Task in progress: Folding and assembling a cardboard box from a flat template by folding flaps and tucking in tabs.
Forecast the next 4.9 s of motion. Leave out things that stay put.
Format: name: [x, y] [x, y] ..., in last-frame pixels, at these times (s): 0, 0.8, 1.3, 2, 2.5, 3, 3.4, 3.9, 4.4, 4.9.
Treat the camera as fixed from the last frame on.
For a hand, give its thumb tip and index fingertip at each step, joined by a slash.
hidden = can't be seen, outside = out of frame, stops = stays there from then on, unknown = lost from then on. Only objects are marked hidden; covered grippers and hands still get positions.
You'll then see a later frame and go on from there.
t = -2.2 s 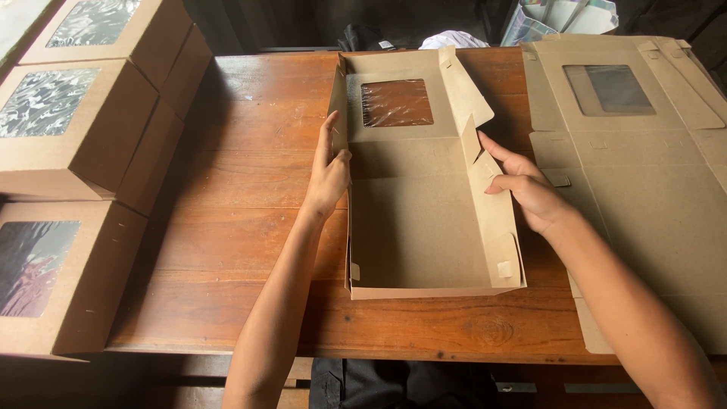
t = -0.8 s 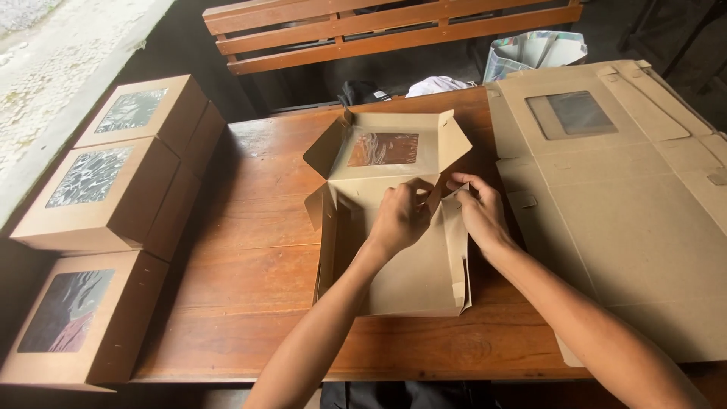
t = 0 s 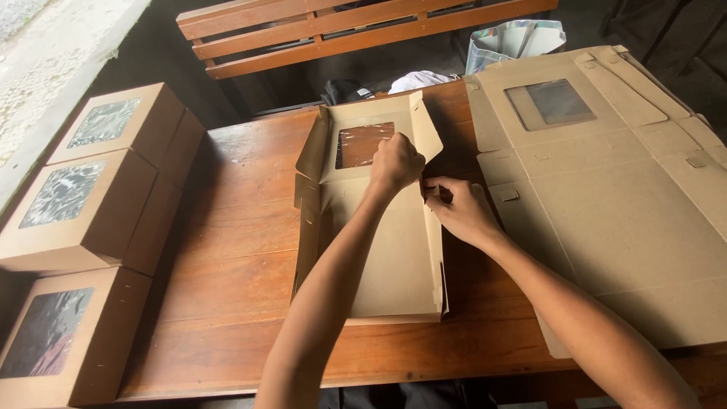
left hand: [415, 161]/[413, 165] [429, 216]/[427, 194] [432, 209]/[425, 190] [437, 210]/[425, 193] [436, 214]/[427, 196] [439, 214]/[423, 194] [437, 214]/[420, 190] [432, 214]/[422, 187] [418, 213]/[420, 196] [419, 213]/[425, 206]
right hand: [437, 200]/[426, 187] [434, 194]/[439, 213] [428, 195]/[427, 202] [428, 193]/[427, 198] [435, 200]/[435, 206] [423, 197]/[422, 202] [436, 200]/[433, 203] [426, 199]/[425, 205] [427, 200]/[428, 210] [421, 194]/[422, 206]

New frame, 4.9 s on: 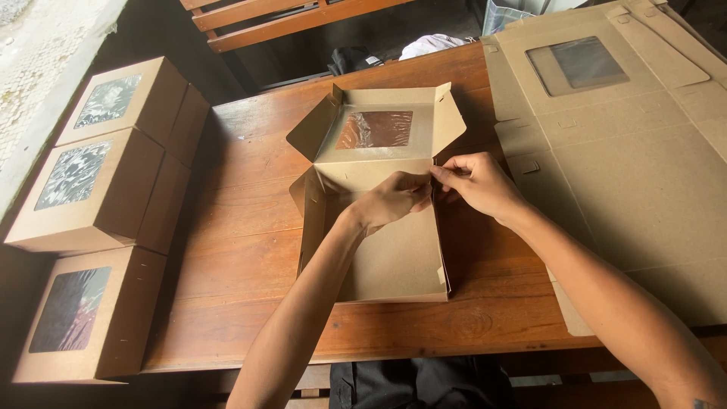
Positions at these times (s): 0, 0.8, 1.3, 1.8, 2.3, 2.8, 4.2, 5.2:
brown cardboard box with windowed lid: [374, 191] [370, 201] [369, 208] [391, 208] [395, 190] [379, 190] [378, 177] [387, 175]
left hand: [432, 189]/[438, 182] [448, 204]/[429, 225] [439, 213]/[419, 230] [282, 165]/[291, 173] [284, 181]/[293, 205] [284, 173]/[280, 158] [305, 195]/[301, 176] [303, 215]/[314, 172]
right hand: [434, 170]/[434, 182] [419, 174]/[433, 197] [423, 194]/[446, 208] [450, 192]/[460, 199] [438, 162]/[456, 175] [418, 162]/[443, 136] [325, 174]/[337, 182] [348, 136]/[359, 136]

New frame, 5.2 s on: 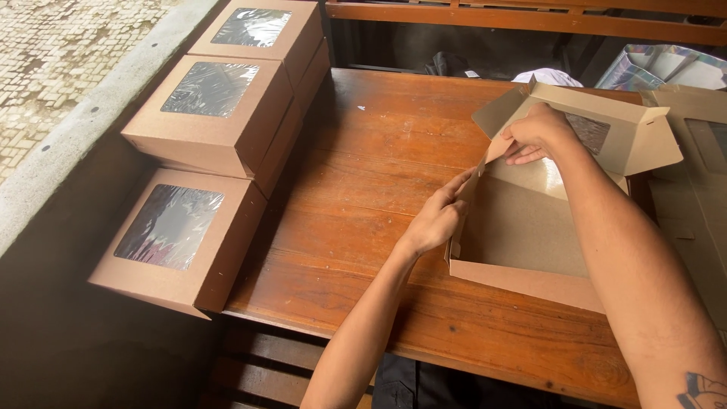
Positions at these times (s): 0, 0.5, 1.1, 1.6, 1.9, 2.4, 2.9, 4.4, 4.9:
brown cardboard box with windowed lid: [551, 195] [558, 195] [555, 201] [557, 203] [556, 200] [547, 214] [539, 214] [529, 214] [529, 213]
left hand: [464, 208]/[479, 168] [466, 203]/[479, 170] [479, 196]/[478, 194] [461, 199]/[465, 213] [459, 193]/[460, 209] [456, 186]/[455, 192] [457, 191]/[460, 193] [459, 192]/[454, 199] [457, 193]/[453, 200]
right hand: [501, 143]/[508, 146] [517, 134]/[516, 143] [485, 189]/[489, 190] [483, 196]/[480, 200] [483, 193]/[483, 202] [483, 188]/[478, 193] [486, 193]/[477, 181] [472, 198]/[469, 183] [466, 198]/[459, 180]

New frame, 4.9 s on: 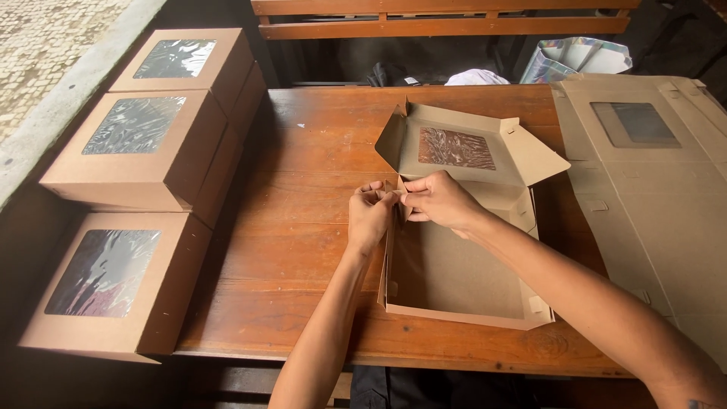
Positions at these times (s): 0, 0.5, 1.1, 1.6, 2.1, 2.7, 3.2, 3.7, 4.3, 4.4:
brown cardboard box with windowed lid: [462, 208] [462, 209] [459, 209] [471, 202] [477, 213] [467, 214] [472, 219] [472, 219] [449, 212] [450, 211]
left hand: [397, 198]/[395, 205] [394, 196]/[392, 205] [386, 201]/[387, 211] [399, 194]/[408, 209] [415, 218]/[419, 213] [406, 214]/[408, 214] [410, 213]/[419, 216] [402, 215]/[404, 218] [391, 188]/[379, 195] [394, 182]/[379, 175]
right hand: [402, 202]/[396, 186] [393, 207]/[395, 189] [400, 219]/[391, 206] [424, 263]/[411, 216] [423, 257]/[410, 215] [429, 251]/[430, 240] [407, 215]/[410, 227] [414, 221]/[408, 233] [545, 152]/[552, 149] [532, 158]/[547, 150]

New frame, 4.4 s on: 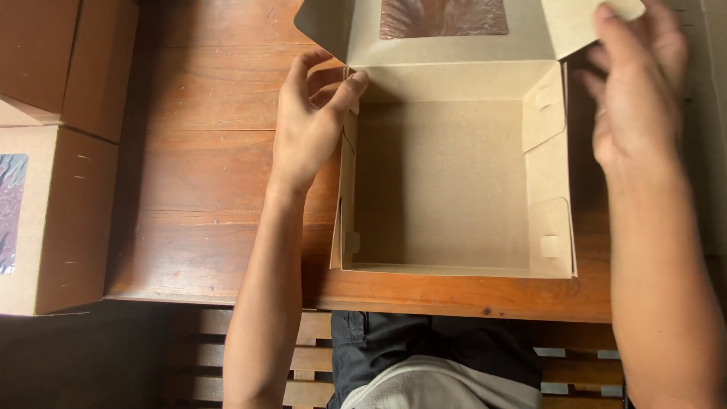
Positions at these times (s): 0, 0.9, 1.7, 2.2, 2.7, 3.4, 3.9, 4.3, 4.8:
brown cardboard box with windowed lid: [450, 116] [467, 98] [475, 84] [457, 88] [330, 6] outside outside outside outside
left hand: [360, 72]/[341, 57] [317, 43]/[346, 39] [328, 54]/[348, 17] [323, 51]/[329, 43] [265, 58]/[233, 71] [278, 66]/[109, 36] [418, 114]/[368, 128] [440, 136]/[440, 121] [437, 129]/[440, 109]
right hand: [602, 14]/outside [582, 22]/outside [623, 13]/outside [576, 61]/[586, 5] [537, 146]/[526, 30] [473, 100]/[509, 17] [492, 78]/outside [444, 114]/[450, 126] [448, 123]/[447, 135]

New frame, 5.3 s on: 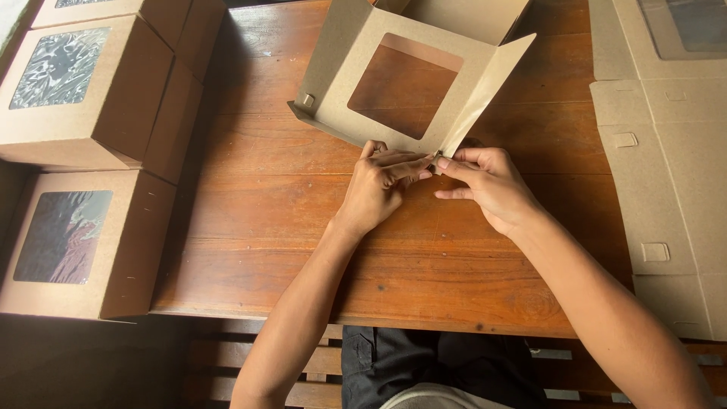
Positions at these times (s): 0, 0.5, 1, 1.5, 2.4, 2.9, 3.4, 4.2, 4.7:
brown cardboard box with windowed lid: [426, 49] [421, 48] [424, 47] [444, 50] [463, 51] [466, 46] [457, 50] stops
left hand: [425, 171]/[432, 167] [423, 170]/[435, 167] [419, 164]/[433, 134] [349, 122]/[321, 100] [391, 143]/[397, 149] [416, 156]/[411, 139] [417, 156]/[405, 134] [421, 151]/[396, 134] [409, 154]/[388, 132]
right hand: [434, 163]/[436, 173] [434, 151]/[440, 159] [433, 143]/[445, 160] [519, 143]/[511, 146] [418, 175]/[421, 174] [438, 159]/[429, 161] [429, 159]/[421, 152] [426, 163]/[421, 156] [426, 161]/[418, 158]

